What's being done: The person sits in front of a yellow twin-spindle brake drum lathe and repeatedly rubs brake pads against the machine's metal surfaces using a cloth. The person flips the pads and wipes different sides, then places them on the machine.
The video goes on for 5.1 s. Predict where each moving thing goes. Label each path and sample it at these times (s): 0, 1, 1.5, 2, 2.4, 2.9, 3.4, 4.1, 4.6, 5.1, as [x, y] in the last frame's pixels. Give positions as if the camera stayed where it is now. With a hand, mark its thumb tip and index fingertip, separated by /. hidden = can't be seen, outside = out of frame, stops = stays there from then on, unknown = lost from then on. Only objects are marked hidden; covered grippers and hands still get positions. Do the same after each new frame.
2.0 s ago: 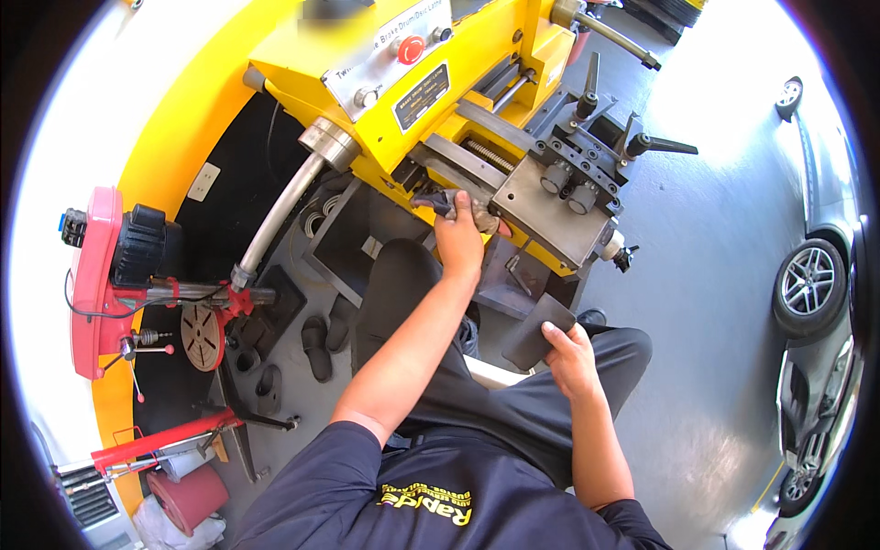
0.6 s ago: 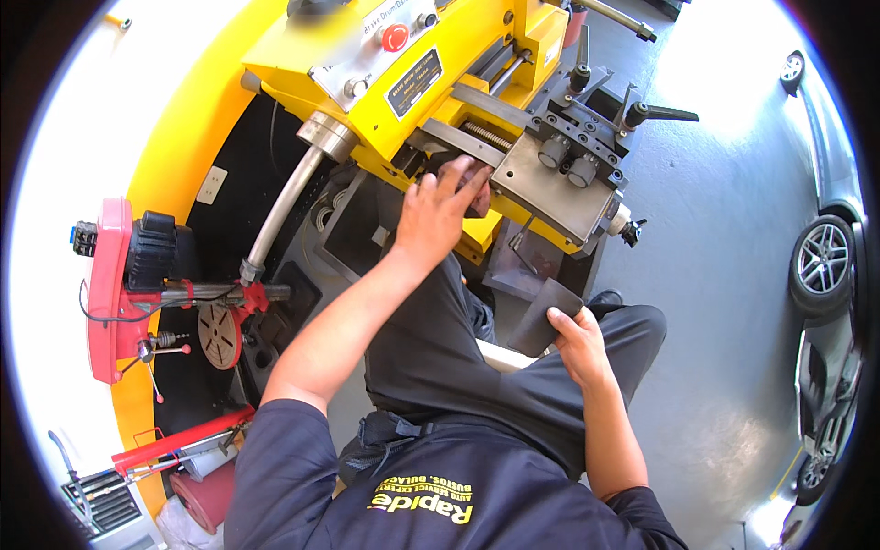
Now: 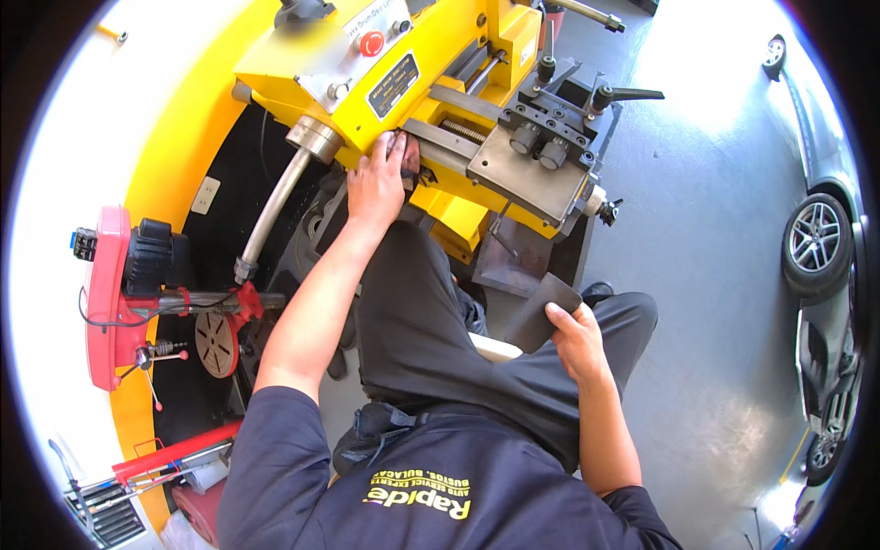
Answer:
dirty gray-brown and black rag: [404, 158] [412, 151] [367, 236] [367, 230] [385, 241] [404, 245] [401, 210] [431, 141] [399, 149] [415, 112]
dark rectangular sandpaper pad: [543, 312] [529, 306] [547, 310] [517, 309] [474, 275] [435, 211] [423, 183] [403, 231] [453, 272] [461, 286]
left hand: [386, 171]/[398, 137] [400, 161]/[398, 137] [380, 206]/[374, 203] [341, 217]/[353, 202] [358, 221]/[375, 214] [378, 227]/[411, 223] [385, 212]/[408, 205] [396, 234]/[391, 225] [447, 276]/[448, 265] [449, 287]/[452, 279]
right hand: [550, 305]/[539, 292] [536, 298]/[526, 287] [556, 303]/[545, 288] [524, 298]/[510, 285] [460, 253]/[472, 242] [431, 215]/[434, 198] [411, 225]/[427, 197] [461, 100]/[451, 87] [403, 146]/[416, 133] [419, 124]/[424, 115]

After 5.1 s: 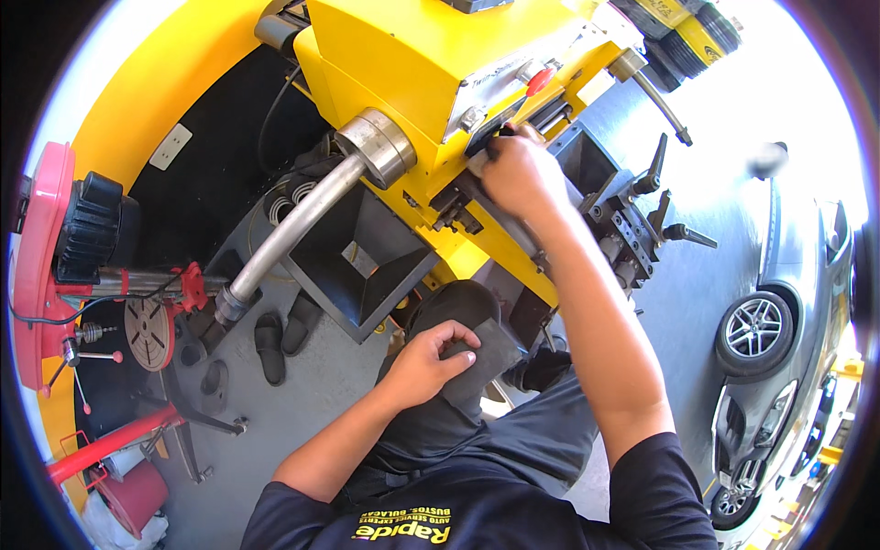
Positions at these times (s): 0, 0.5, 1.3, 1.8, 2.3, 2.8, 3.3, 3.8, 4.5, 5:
dirty gray-brown and black rag: [485, 151] [463, 204] [460, 199] [464, 204] [462, 205] [453, 202] [461, 201] [448, 198] [496, 243] [512, 260]
dark rectangular sandpaper pad: [483, 357] [463, 351] [458, 339] [446, 346] [446, 345] [446, 343] [501, 345] [519, 353] [538, 362] [523, 336]
left hand: [472, 358]/[472, 346] [457, 350]/[458, 339] [448, 338]/[450, 324] [436, 345]/[438, 332] [436, 343]/[438, 331] [439, 342]/[441, 329] [492, 343]/[496, 332] [543, 362]/[566, 343] [571, 327]/[583, 292] [558, 296]/[565, 249]
right hand: [488, 169]/[491, 157] [488, 226]/[484, 194] [476, 216]/[481, 189] [491, 225]/[488, 201] [490, 219]/[484, 188] [479, 213]/[475, 190] [489, 211]/[484, 172] [473, 206]/[471, 173] [511, 248]/[508, 203] [520, 262]/[518, 217]

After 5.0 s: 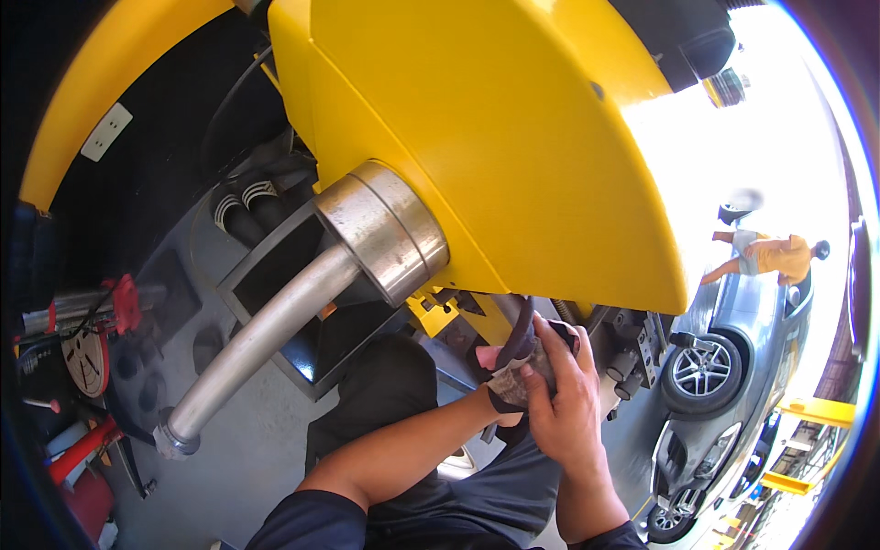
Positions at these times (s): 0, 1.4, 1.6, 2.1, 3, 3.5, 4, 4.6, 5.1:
dirty gray-brown and black rag: [523, 368] [527, 223] [589, 200] [539, 208] [499, 246] [526, 259] [518, 272] [427, 303] [428, 316]
dark rectangular sandpaper pad: [509, 426] [497, 420] [491, 419] [496, 394] [499, 433] [501, 417] [494, 410] [499, 410] [498, 404]
left hand: [551, 386]/[567, 337] [501, 412]/[496, 408] [501, 412]/[493, 405] [511, 382]/[517, 390] [516, 413]/[522, 423] [519, 405]/[523, 418] [519, 386]/[528, 396] stops
right hand: [530, 370]/[538, 317] [555, 245]/[544, 229] [598, 224]/[616, 190] [559, 221]/[547, 205] [517, 259]/[499, 248] [550, 282]/[529, 270] [457, 316]/[437, 295] [462, 336]/[416, 315] [473, 339]/[431, 319]

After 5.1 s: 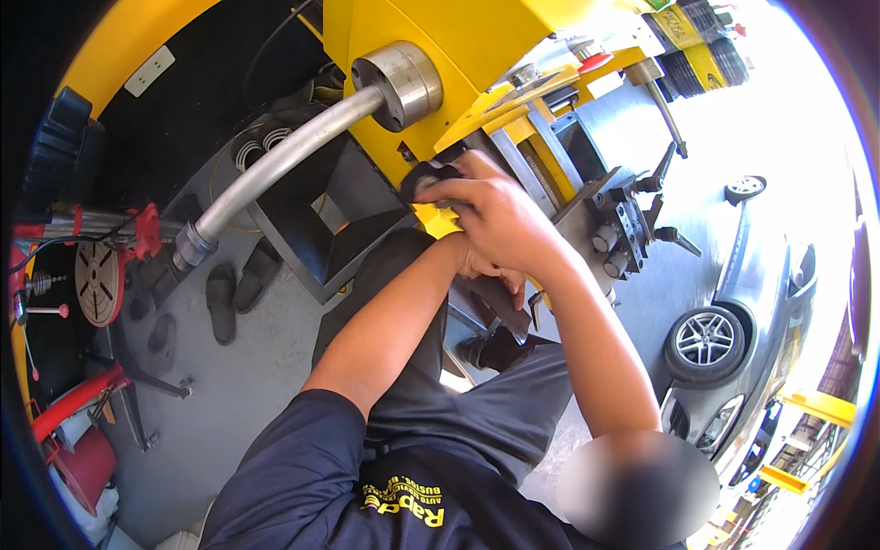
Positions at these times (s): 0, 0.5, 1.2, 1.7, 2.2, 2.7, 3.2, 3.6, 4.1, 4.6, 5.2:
dirty gray-brown and black rag: [430, 181] [586, 197] [561, 254] [494, 301] [596, 294] [581, 328] [570, 348] [618, 167] [536, 233] [581, 336] [524, 370]
dark rectangular sandpaper pad: [496, 305] [490, 303] [478, 272] [430, 213] [439, 250] [453, 244] [456, 245] [428, 245] [407, 253] [394, 259] [462, 272]
left hand: [513, 290]/[520, 302] [509, 292]/[510, 308] [473, 260]/[497, 238] [423, 212]/[419, 184] [439, 233]/[445, 206] [458, 244]/[465, 212] [460, 252]/[469, 210] [432, 248]/[443, 213] [406, 252]/[416, 222] [394, 257]/[407, 228] [465, 271]/[476, 244]
right hand: [469, 203]/[433, 185] [596, 193]/[610, 159] [566, 248]/[590, 195] [491, 279]/[495, 249] [601, 271]/[610, 250] [590, 306]/[605, 284] [578, 332]/[592, 303] [606, 200]/[597, 186] [548, 186]/[544, 185] [585, 270]/[586, 267] [536, 325]/[534, 326]

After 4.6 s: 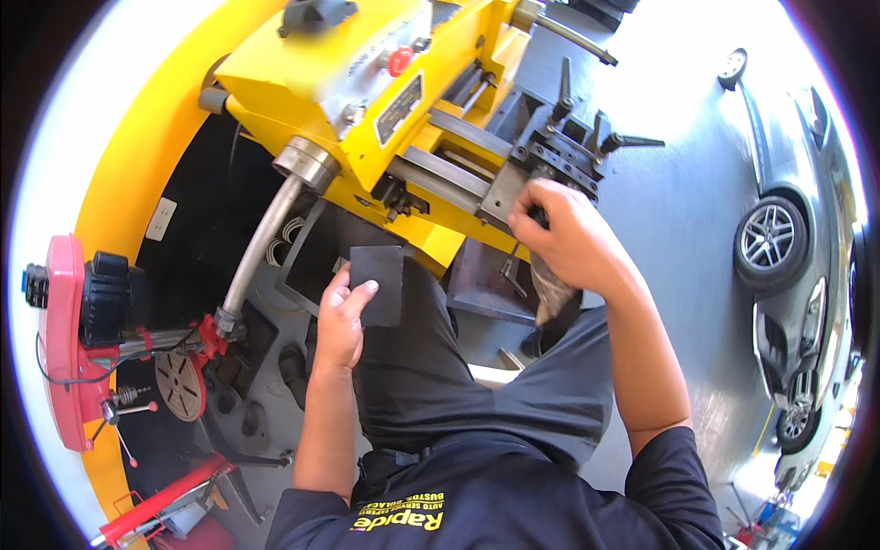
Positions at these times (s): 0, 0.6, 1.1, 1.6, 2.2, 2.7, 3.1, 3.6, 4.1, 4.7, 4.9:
dirty gray-brown and black rag: [550, 282] [557, 340] [598, 336] [613, 326] [520, 229] [504, 237] [503, 231] stops
dark rectangular sandpaper pad: [375, 285] [426, 272] [422, 276] [405, 277] [403, 187] [401, 185] [399, 182] [401, 179] stops
left hand: [372, 284]/[378, 258] [422, 270]/[431, 245] [420, 274]/[428, 250] [405, 280]/[405, 252] [399, 209]/[399, 173] [400, 209]/[395, 176] [394, 207]/[388, 172] [395, 205]/[388, 168] [400, 206]/[394, 164] [404, 216]/[398, 171] [403, 212]/[399, 167]
right hand: [516, 220]/[525, 218] [550, 294]/[552, 295] [594, 290]/[592, 288] [601, 284]/[598, 272] [495, 186]/[495, 175] [485, 198]/[485, 187] stops

